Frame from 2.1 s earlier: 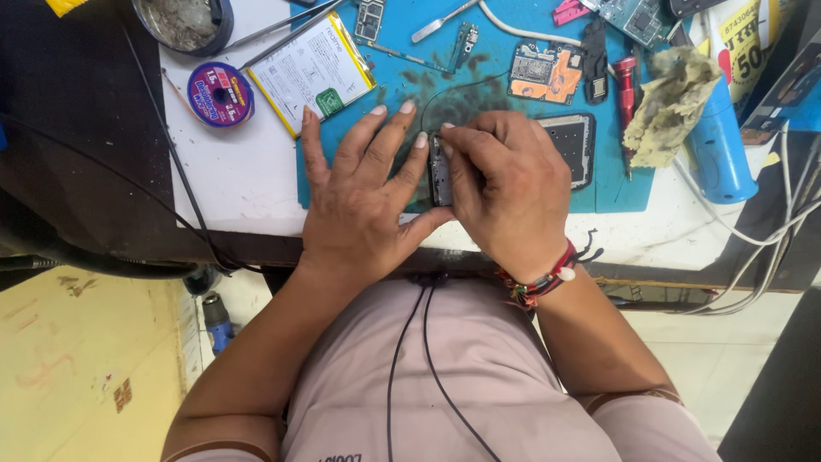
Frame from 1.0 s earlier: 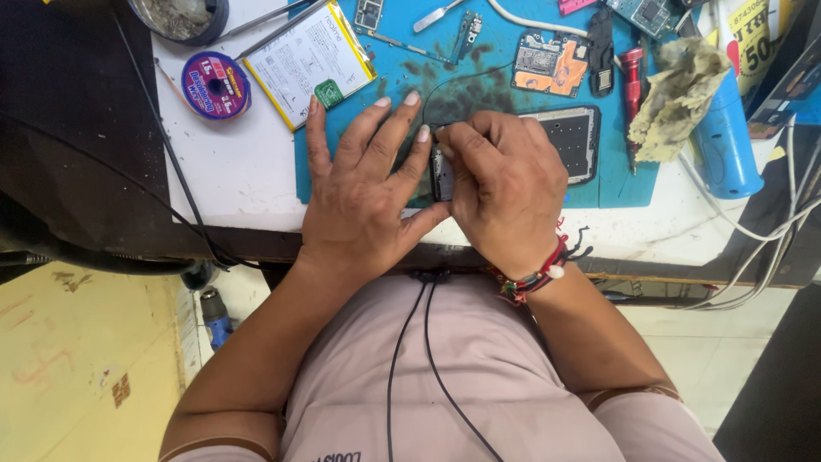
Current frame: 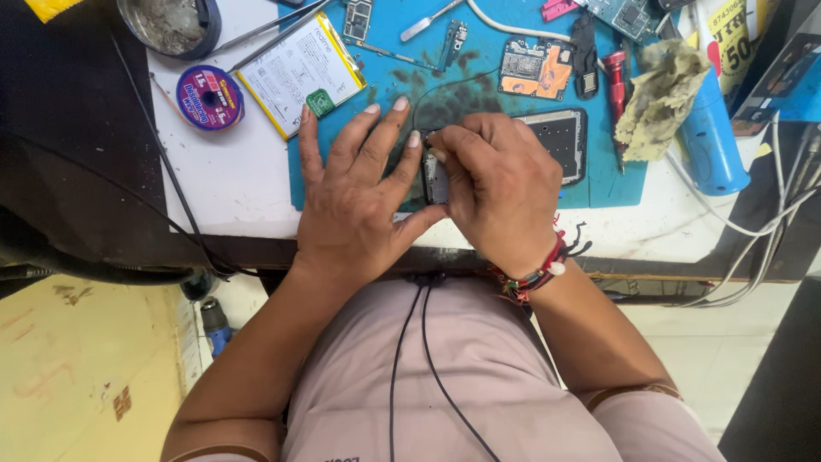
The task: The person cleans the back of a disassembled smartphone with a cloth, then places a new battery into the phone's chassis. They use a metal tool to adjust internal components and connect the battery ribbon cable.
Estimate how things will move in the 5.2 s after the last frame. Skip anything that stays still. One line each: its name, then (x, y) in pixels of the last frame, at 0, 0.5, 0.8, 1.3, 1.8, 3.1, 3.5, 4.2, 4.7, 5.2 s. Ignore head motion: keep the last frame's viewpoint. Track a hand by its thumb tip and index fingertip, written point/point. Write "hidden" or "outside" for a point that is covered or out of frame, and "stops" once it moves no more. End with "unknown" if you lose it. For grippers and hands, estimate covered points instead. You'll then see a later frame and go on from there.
smartphone chassis: (504, 157) (507, 155) (508, 155) (507, 150) (506, 152) (511, 153) (515, 161) (520, 176) (507, 168) (501, 161)
blue utility knife: hidden (575, 174) (573, 173) (571, 172) (571, 150) (575, 212) (592, 138) (457, 238) (587, 183) (576, 179)
left hand: (443, 214)/(417, 142) (448, 215)/(417, 141) (450, 213)/(418, 143) (442, 205)/(417, 141) (441, 205)/(416, 144) (442, 203)/(420, 141) (451, 207)/(422, 140) (424, 223)/(400, 227) (444, 213)/(411, 138) (441, 204)/(417, 135)
right hand: (447, 149)/(442, 136) (469, 175)/(439, 160) (449, 150)/(449, 143) (453, 140)/(435, 124) (464, 167)/(436, 153) (458, 167)/(442, 155) (485, 191)/(462, 181) (473, 234)/(471, 220) (447, 136)/(448, 128) (445, 138)/(435, 128)

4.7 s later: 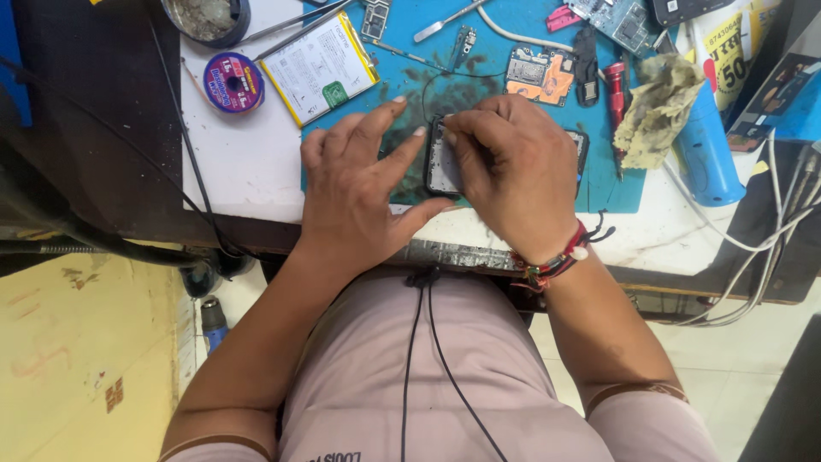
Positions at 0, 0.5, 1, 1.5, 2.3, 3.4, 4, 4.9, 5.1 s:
blue utility knife: (580, 177) (569, 174) (566, 181) (567, 189) hidden (572, 175) stops
right hand: (451, 132)/(452, 124) (449, 135)/(440, 125) (446, 139)/(443, 128) (449, 165)/(436, 155) (448, 145)/(447, 132) (439, 159)/(438, 149) (441, 158)/(439, 145) (441, 182)/(436, 172) (440, 184)/(434, 175)

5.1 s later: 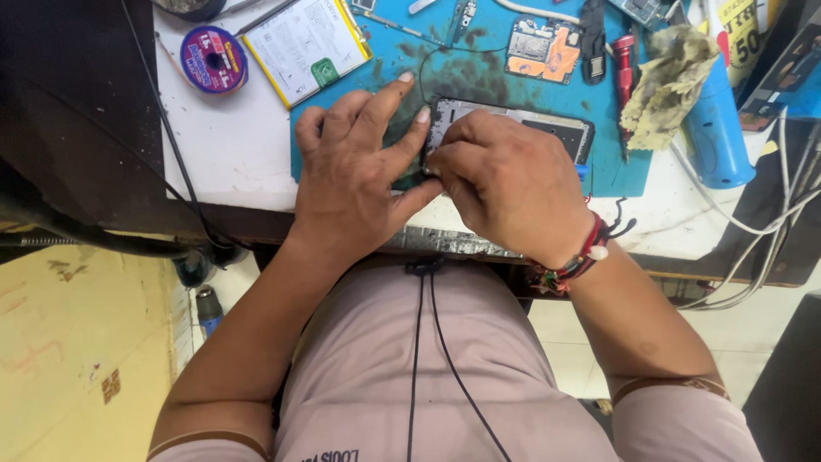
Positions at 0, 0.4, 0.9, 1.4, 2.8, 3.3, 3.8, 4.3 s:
smartphone chassis: (508, 146) (505, 150) (504, 148) (506, 150) (487, 156) stops
blue utility knife: (580, 169) (578, 157) (579, 154) (584, 144) hidden hidden hidden hidden
left hand: (435, 194)/(421, 121) (436, 192)/(421, 125) (439, 192)/(421, 122) (438, 195)/(421, 123) (473, 211)/(448, 141) stops
right hand: (441, 176)/(435, 167) (444, 180)/(433, 170) (445, 180)/(435, 168) (453, 187)/(443, 177) (449, 107)/(447, 90) (449, 112)/(440, 104) (461, 118)/(447, 109) (459, 106)/(450, 94)

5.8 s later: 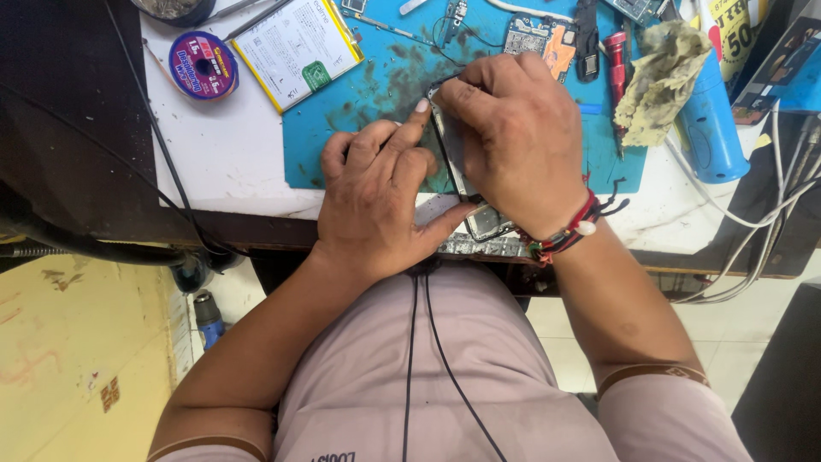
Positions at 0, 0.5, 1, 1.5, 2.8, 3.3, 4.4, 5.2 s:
smartphone chassis: (485, 153) (485, 151) (486, 160) (484, 164) (485, 162) (489, 160) (486, 172) (437, 139)
blue utility knife: (589, 109) (596, 128) (598, 180) (581, 225) (587, 207) (643, 139) stops
stained yellowish cloth: (661, 83) (661, 83) (661, 83) (661, 83) (661, 83) (661, 83) (661, 83) (684, 43)
left hand: (470, 208)/(428, 170) (468, 209)/(428, 161) (480, 249)/(445, 127) (470, 245)/(450, 125) (466, 249)/(450, 122) (480, 258)/(449, 131) (493, 249)/(449, 130) (462, 192)/(452, 87)
right hand: (462, 113)/(446, 101) (485, 160)/(450, 141) (473, 236)/(460, 200) (487, 270)/(455, 238) (498, 270)/(463, 240) (521, 186)/(549, 155) (499, 245)/(504, 197) (699, 81)/(705, 91)

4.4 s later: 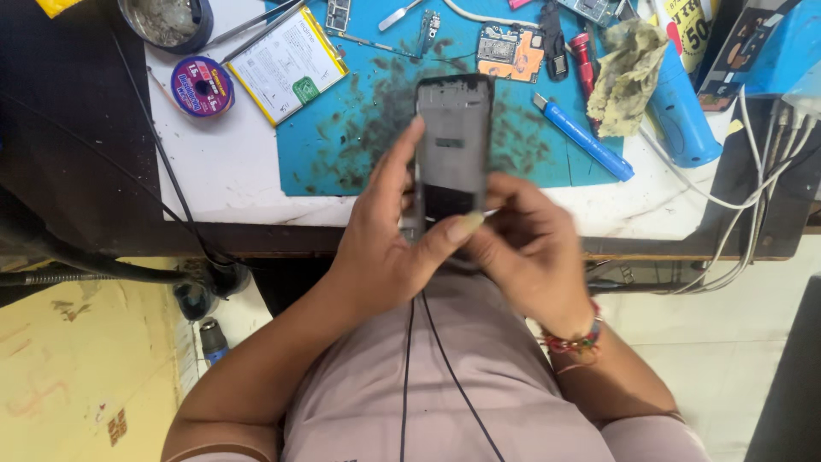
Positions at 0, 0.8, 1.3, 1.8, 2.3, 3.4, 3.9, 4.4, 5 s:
smartphone chassis: (452, 164) (409, 141) (398, 141) (399, 143) (402, 138) (406, 139) (406, 140) (407, 137) (407, 144)
stained yellowish cloth: (627, 77) (627, 42) (452, 118) (450, 79) (476, 132) (516, 135) (466, 163) (468, 148) (468, 107)
left hand: (461, 232)/(417, 131) (438, 190)/(417, 93) (440, 175)/(415, 109) (442, 181)/(407, 143) (442, 175)/(407, 146) (443, 179)/(416, 116) (441, 177)/(413, 127) (441, 175)/(412, 137) (434, 182)/(412, 155)
right hand: (471, 232)/(472, 187) (639, 70)/(646, 79) (467, 120)/(475, 118) (465, 97)/(480, 98) (471, 114)/(484, 114) (524, 168)/(544, 151) (495, 178)/(483, 159) (484, 169)/(482, 148) (425, 188)/(466, 102)

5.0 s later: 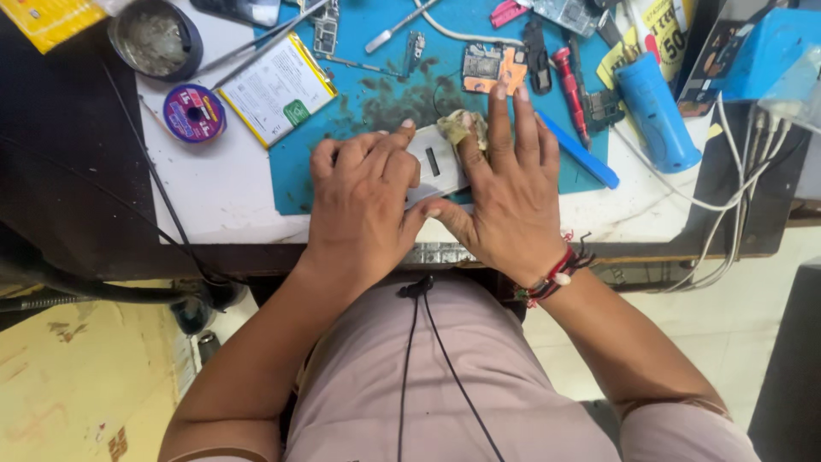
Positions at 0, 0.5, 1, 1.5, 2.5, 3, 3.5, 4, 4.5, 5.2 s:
smartphone chassis: (405, 168) (408, 173) (411, 174) (410, 172) (404, 176) (407, 167) (422, 176) (424, 161) stops
stained yellowish cloth: (463, 130) (475, 174) (470, 125) (567, 202) (352, 162) (362, 144) (361, 190) (356, 195) (352, 200) hidden
left hand: (433, 204)/(411, 179) (442, 208)/(416, 178) (438, 210)/(417, 181) (445, 210)/(422, 152) (462, 272)/(446, 198) (461, 266)/(443, 190) (405, 126)/(378, 100) (423, 147)/(405, 79) (420, 149)/(407, 76) (422, 149)/(407, 70)
right hand: (424, 211)/(462, 128) (426, 224)/(468, 146) (431, 193)/(467, 123) (545, 198)/(567, 204) (388, 166)/(382, 154) (407, 154)/(395, 134) (377, 215)/(369, 192) (334, 243)/(340, 185) (330, 246)/(331, 182) (351, 194)/(347, 180)

